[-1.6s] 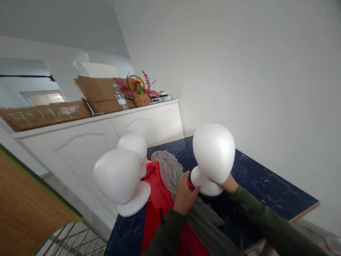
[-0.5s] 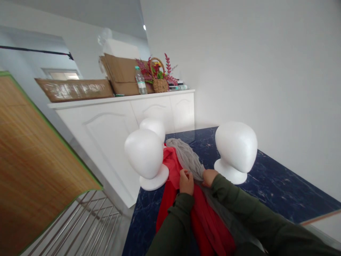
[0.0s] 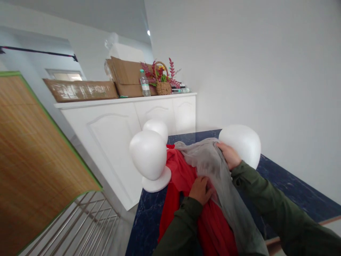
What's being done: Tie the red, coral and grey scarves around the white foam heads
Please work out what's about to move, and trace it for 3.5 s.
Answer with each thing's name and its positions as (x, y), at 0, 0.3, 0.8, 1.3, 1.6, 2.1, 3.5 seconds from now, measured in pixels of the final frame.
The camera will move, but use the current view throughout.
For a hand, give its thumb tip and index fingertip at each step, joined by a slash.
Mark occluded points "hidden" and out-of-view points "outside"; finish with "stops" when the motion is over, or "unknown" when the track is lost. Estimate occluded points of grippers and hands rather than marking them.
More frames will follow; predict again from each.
grey scarf: (218, 178) (233, 197) (228, 205) (237, 203) (262, 219) (277, 184) (244, 189)
left hand: (212, 189)/(210, 180) (206, 180)/(206, 175) (213, 173)/(213, 170) outside (251, 217)/(244, 184) (261, 190)/(252, 180) (179, 109)/(193, 101)
right hand: (215, 144)/(210, 142) (242, 177)/(232, 179) (230, 188)/(228, 183) (244, 193)/(230, 197) (268, 204)/(252, 200) (298, 167)/(296, 180) outside

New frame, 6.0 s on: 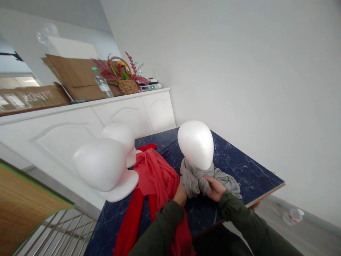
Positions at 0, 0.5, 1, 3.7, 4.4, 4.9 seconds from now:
white foam head: (196, 148) (196, 148) (196, 148) (196, 121) (200, 121) (200, 121)
grey scarf: (202, 181) (200, 180) (199, 180) (198, 139) (201, 140) (201, 140)
coral scarf: (163, 185) (163, 185) (163, 185) (163, 185) (176, 191) (188, 196)
right hand: (202, 177)/(197, 179) (196, 183)/(195, 184) (195, 187)/(198, 191) (208, 139)/(210, 139) unknown

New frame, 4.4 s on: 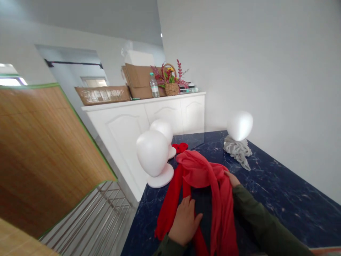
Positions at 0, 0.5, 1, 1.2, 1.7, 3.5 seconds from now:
coral scarf: (206, 194) (220, 204) (227, 211) (232, 213) (239, 218) (237, 225)
left hand: (202, 215)/(199, 202) (220, 207)/(216, 203) (235, 213)/(232, 219) (226, 207)/(220, 199) (236, 213)/(236, 212) outside

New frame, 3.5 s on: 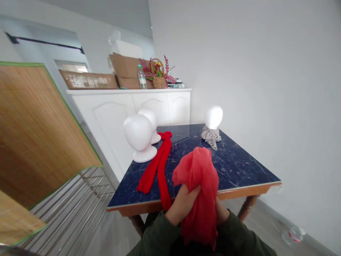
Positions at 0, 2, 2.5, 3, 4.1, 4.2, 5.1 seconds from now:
coral scarf: (200, 185) hidden hidden (200, 218) (199, 208) (199, 209) (189, 203)
left hand: (201, 187)/(203, 181) (194, 188)/(183, 173) unknown

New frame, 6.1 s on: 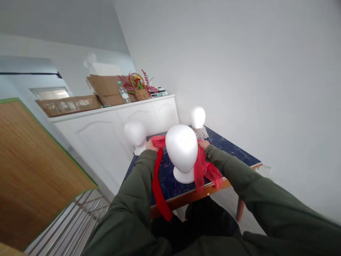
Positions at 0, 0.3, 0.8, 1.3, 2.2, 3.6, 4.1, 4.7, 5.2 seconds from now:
white foam head: (182, 152) (182, 152) (182, 152) (182, 152) (182, 152) (182, 152) (182, 152) (168, 153) (197, 134)
coral scarf: (201, 164) (201, 179) (194, 182) (185, 183) (183, 183) (179, 180) (180, 178) (175, 175) (199, 154)
left hand: (158, 137)/(160, 134) (168, 168)/(169, 160) (185, 185)/(188, 179) (187, 184)/(186, 174) (182, 185)/(186, 182) unknown
right hand: (197, 139)/(198, 141) (199, 162)/(201, 158) (200, 178)/(204, 164) unknown

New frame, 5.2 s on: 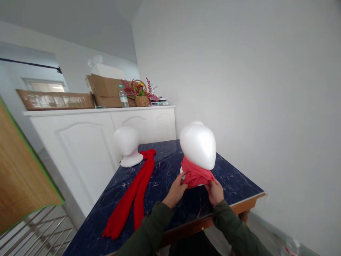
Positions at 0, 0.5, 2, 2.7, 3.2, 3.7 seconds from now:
white foam head: (198, 152) (212, 143) stops
coral scarf: (197, 175) (211, 159) stops
red scarf: (136, 191) (136, 191) (133, 198) (150, 209) (161, 204) (162, 202)
left hand: (185, 187)/(186, 174) (189, 188)/(192, 182) (109, 233)/(105, 227) unknown
right hand: (208, 178)/(207, 175) (220, 162)/(220, 162) (141, 202)/(144, 196) (150, 188)/(142, 201) (151, 190)/(150, 186) (157, 197)/(158, 192)

